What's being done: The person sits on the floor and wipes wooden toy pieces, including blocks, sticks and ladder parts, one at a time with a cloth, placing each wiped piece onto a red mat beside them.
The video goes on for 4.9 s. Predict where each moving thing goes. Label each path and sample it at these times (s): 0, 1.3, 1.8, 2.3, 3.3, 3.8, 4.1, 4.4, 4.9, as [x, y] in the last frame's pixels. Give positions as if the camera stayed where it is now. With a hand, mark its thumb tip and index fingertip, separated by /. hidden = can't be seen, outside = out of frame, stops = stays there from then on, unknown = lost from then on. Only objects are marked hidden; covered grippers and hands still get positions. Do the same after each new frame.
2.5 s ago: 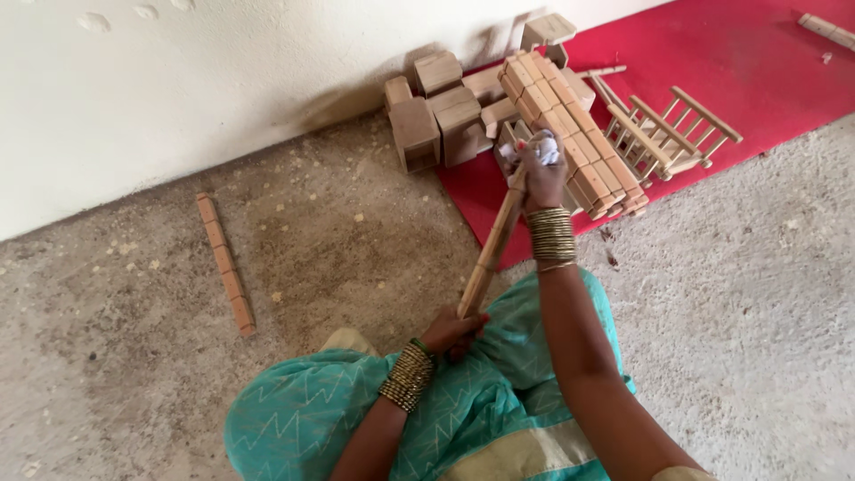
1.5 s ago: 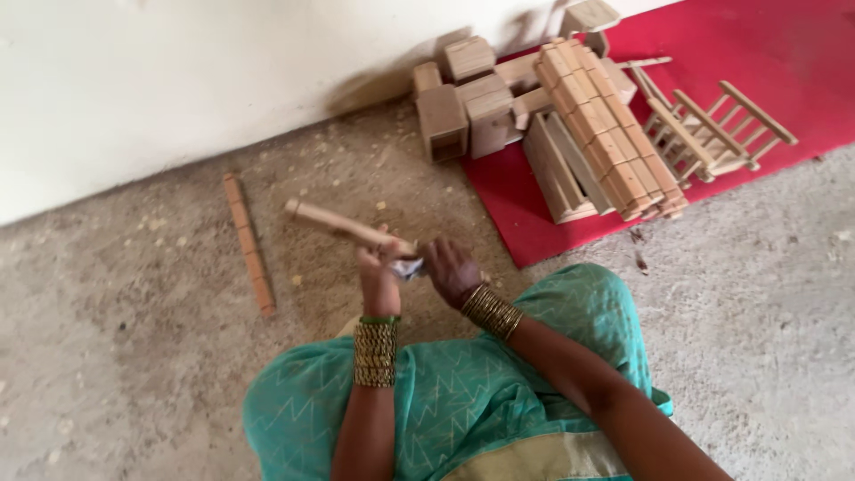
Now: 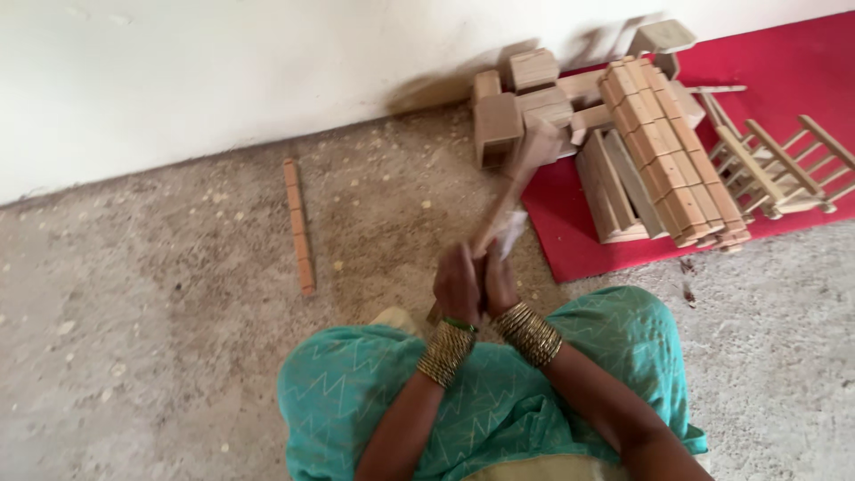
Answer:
white wiping cloth: [509, 232] [688, 165] [667, 182] [683, 179] [679, 180] [668, 182] [669, 182] [670, 180] [615, 167]
brown grooved wooden stick: [497, 220] [313, 224] [308, 223] [311, 230] [307, 214] [309, 225] stops
pale grooved wooden stick: [652, 154] [652, 154] [652, 154] [652, 154] [652, 154] [652, 154] [652, 154] [651, 134] [575, 160]
left hand: [475, 250]/[461, 242] [307, 236]/[283, 248] [306, 255]/[279, 255] [307, 262]/[267, 282] [302, 261]/[269, 297] [378, 239]/[338, 256] [341, 257]/[353, 253] [322, 264]/[330, 255] [408, 224]/[412, 213]
right hand: [498, 238]/[470, 244] [670, 191]/[716, 181] [672, 211]/[702, 200] [685, 213]/[713, 202] [678, 219]/[717, 200] [668, 210]/[704, 200] [676, 218]/[715, 200] [675, 208]/[694, 201] [594, 203]/[585, 203]

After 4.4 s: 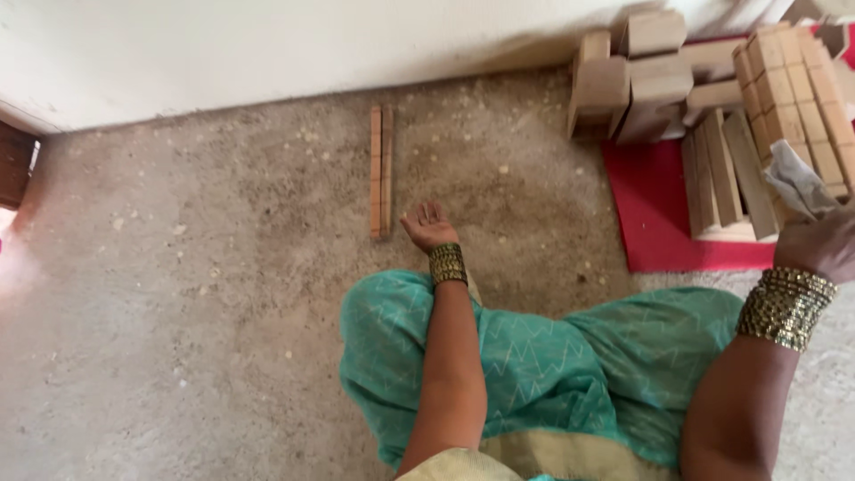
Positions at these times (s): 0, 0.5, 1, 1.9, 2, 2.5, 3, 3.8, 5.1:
white wiping cloth: [798, 180] [730, 154] [504, 264] [494, 258] [501, 261] [621, 185] [730, 194] [598, 197] [552, 224]
pale grooved wooden stick: [788, 118] [680, 136] [449, 205] [471, 174] [489, 169] [624, 186] [637, 237] [561, 235] [410, 157]
left hand: [393, 212]/[401, 205] [482, 186]/[487, 177] [454, 183]/[459, 172] [482, 184]/[490, 192] [507, 190]/[508, 202] [573, 230]/[569, 207] [596, 287]/[594, 289] [554, 282]/[560, 276] [409, 185]/[395, 186]
right hand: [796, 214]/[823, 209] [694, 192]/[683, 190] [515, 257]/[519, 237] [500, 255]/[518, 244] [501, 263]/[519, 248] [591, 192]/[589, 182] [704, 202]/[696, 200] [558, 205]/[568, 180] [552, 233]/[563, 225]

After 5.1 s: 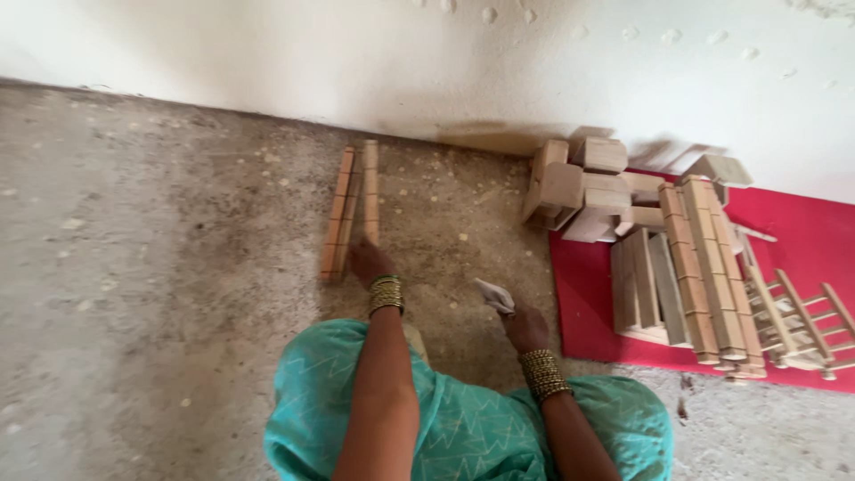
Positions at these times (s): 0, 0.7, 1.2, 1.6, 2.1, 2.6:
white wiping cloth: [496, 297] [484, 304] [485, 306] [487, 308] [586, 266] [682, 306]
brown grooved wooden stick: [349, 218] [349, 209] [350, 209] [334, 210] stops
pale grooved wooden stick: [371, 203] [367, 210] [361, 209] [344, 213] stops
reddish grooved wooden stick: [337, 214] [337, 214] [336, 212] [322, 211] stops
left hand: [366, 231]/[350, 229] [360, 250]/[346, 238] [353, 235]/[320, 220] [331, 232]/[300, 220] [380, 245]/[355, 213] [420, 286]/[395, 251]
right hand: [495, 305]/[505, 299] [488, 314]/[496, 304] [489, 316]/[497, 307] [491, 318]/[498, 308] [589, 282]/[602, 276] [670, 323]/[716, 327]

